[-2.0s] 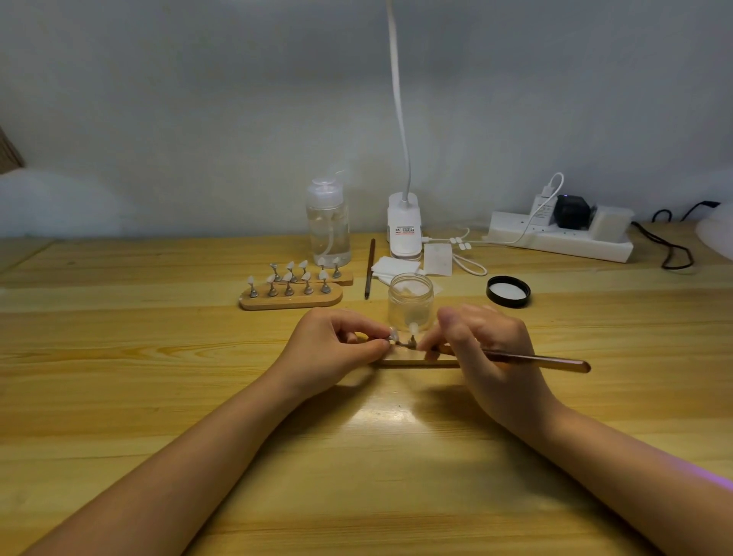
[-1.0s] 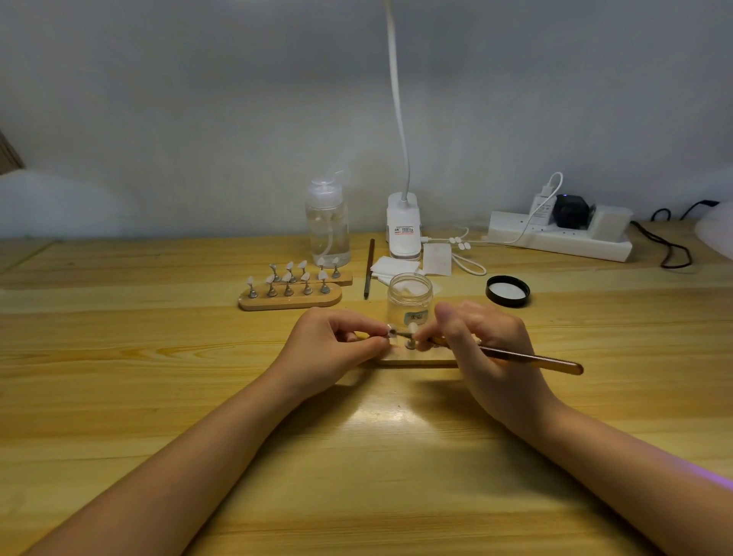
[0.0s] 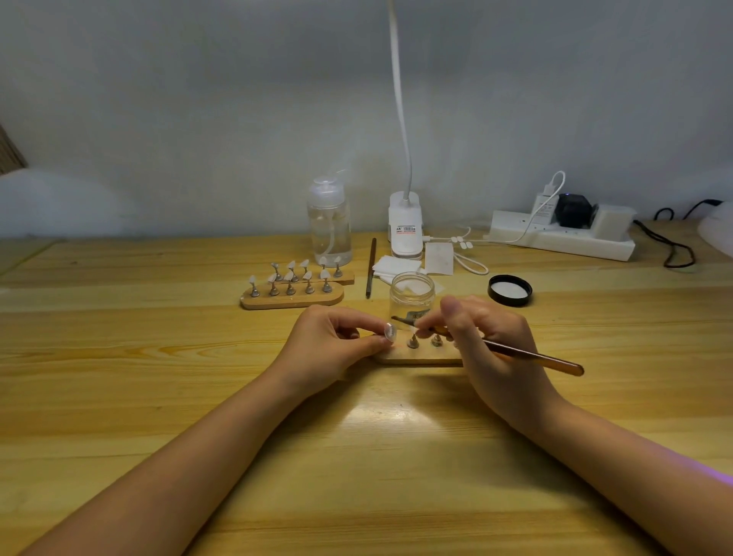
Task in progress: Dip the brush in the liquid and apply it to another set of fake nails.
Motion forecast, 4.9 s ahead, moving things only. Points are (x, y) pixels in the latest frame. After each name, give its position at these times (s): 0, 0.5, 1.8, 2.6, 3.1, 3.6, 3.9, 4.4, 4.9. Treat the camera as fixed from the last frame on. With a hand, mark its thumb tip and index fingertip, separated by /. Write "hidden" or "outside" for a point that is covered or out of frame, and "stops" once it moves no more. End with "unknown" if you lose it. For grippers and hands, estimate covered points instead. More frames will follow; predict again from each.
right hand: (446, 297)/(413, 325) (439, 304)/(411, 334) (447, 304)/(417, 328) (446, 294)/(431, 298) (445, 303)/(414, 329) (450, 307)/(418, 334) (453, 309)/(418, 342) stops

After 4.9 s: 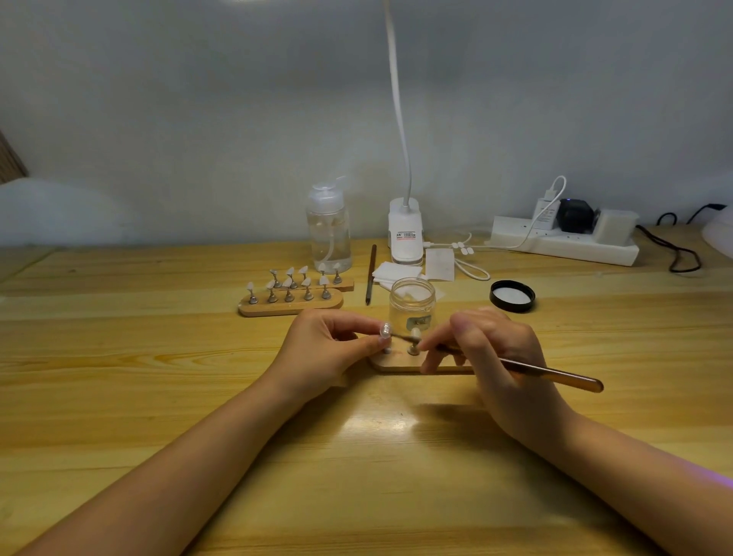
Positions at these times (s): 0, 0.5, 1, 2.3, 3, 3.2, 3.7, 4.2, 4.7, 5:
copper-handled nail brush: (498, 362) (494, 358) (475, 367) (496, 372) (454, 350) (453, 352) (455, 356) (461, 358) (470, 351) (543, 293)
fake nail on metal peg: (413, 343) (413, 343) (413, 343) (413, 343) (413, 343) (414, 337) (412, 335) (413, 333) (398, 321) (385, 308)
left hand: (390, 336)/(399, 323) (388, 338)/(397, 326) (387, 338)/(395, 324) (389, 337)/(394, 324) (391, 346)/(396, 335) (393, 347)/(396, 337) (395, 349)/(395, 327) (415, 346)/(416, 320) (398, 332)/(404, 309) (383, 321)/(394, 293)
right hand: (456, 314)/(418, 347) (450, 313)/(415, 342) (422, 332)/(408, 343) (431, 331)/(420, 352) (405, 343)/(408, 308) (405, 341)/(408, 309) (405, 338)/(407, 307) (407, 338)/(410, 305) (411, 333)/(418, 297) (498, 257)/(464, 283)

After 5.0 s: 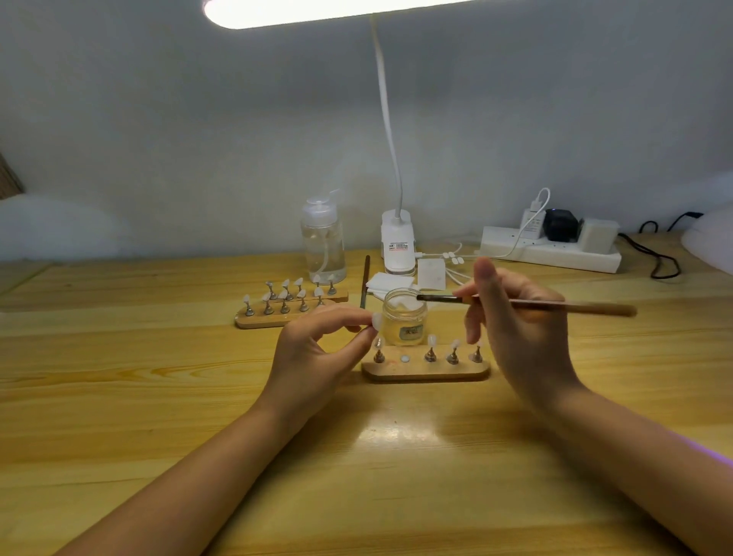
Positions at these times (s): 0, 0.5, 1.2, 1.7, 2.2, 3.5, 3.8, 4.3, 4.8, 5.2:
copper-handled nail brush: (526, 304) (438, 260) (474, 249) (503, 242) (492, 348) (475, 357) (494, 358) (492, 362) (474, 359) (468, 358)
right hand: (483, 270)/(452, 294) (386, 273)/(415, 277) (430, 241)/(451, 260) (461, 222)/(473, 245) (460, 298)/(423, 319) (443, 309)/(408, 328) (455, 307)/(423, 336) (451, 313)/(421, 342) (439, 308)/(408, 332) (430, 313)/(406, 325)

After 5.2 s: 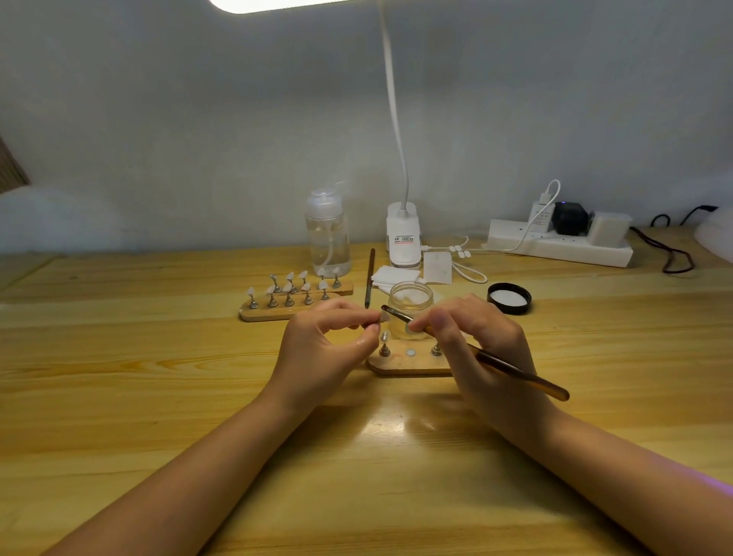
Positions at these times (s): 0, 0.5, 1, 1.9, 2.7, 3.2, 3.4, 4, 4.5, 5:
copper-handled nail brush: (476, 352) (484, 353) (496, 357) (478, 350) (494, 354) (487, 356) (503, 355) (484, 351) (495, 357) (485, 357)
right hand: (438, 306)/(413, 318) (452, 303)/(419, 325) (457, 305)/(428, 336) (445, 308)/(413, 321) (453, 301)/(424, 333) (456, 301)/(417, 332) (466, 303)/(432, 343) (453, 301)/(418, 321) (464, 301)/(422, 333) (452, 303)/(414, 335)

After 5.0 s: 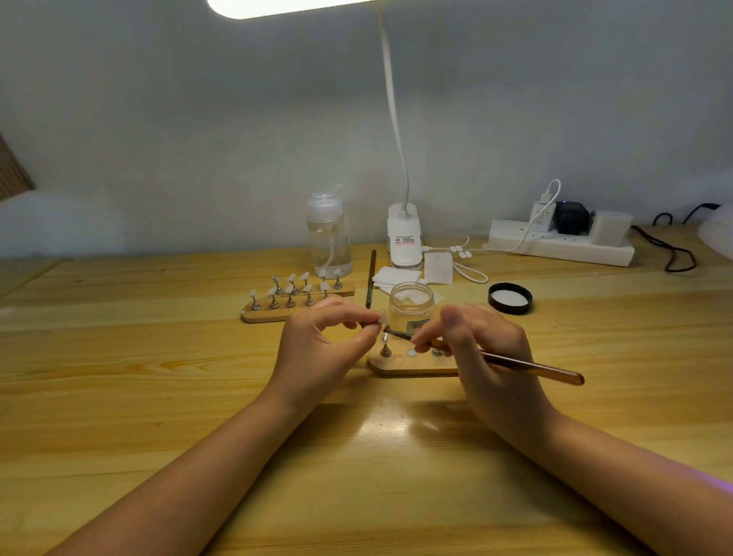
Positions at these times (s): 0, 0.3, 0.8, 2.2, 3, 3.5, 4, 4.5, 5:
copper-handled nail brush: (484, 357) (481, 348) (504, 349) (485, 343) (481, 353) (480, 352) (481, 347) (483, 348) (492, 349)
right hand: (451, 303)/(413, 335) (457, 303)/(415, 321) (463, 297)/(429, 335) (448, 298)/(416, 318) (448, 311)/(417, 338) (440, 305)/(411, 329) (445, 304)/(416, 323) (451, 302)/(416, 323) (459, 303)/(421, 328)

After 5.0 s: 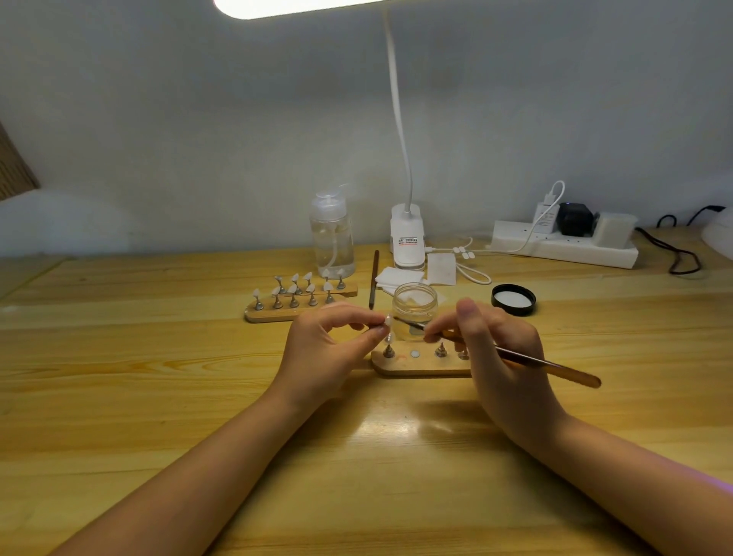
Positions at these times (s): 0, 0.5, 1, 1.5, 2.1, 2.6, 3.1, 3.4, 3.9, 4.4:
right hand: (464, 304)/(426, 329) (461, 305)/(426, 330) (457, 305)/(423, 337) (452, 303)/(422, 334) (455, 300)/(422, 335) (452, 302)/(424, 335) (451, 306)/(423, 335) (449, 306)/(417, 324) (453, 302)/(421, 324) (463, 295)/(428, 321)

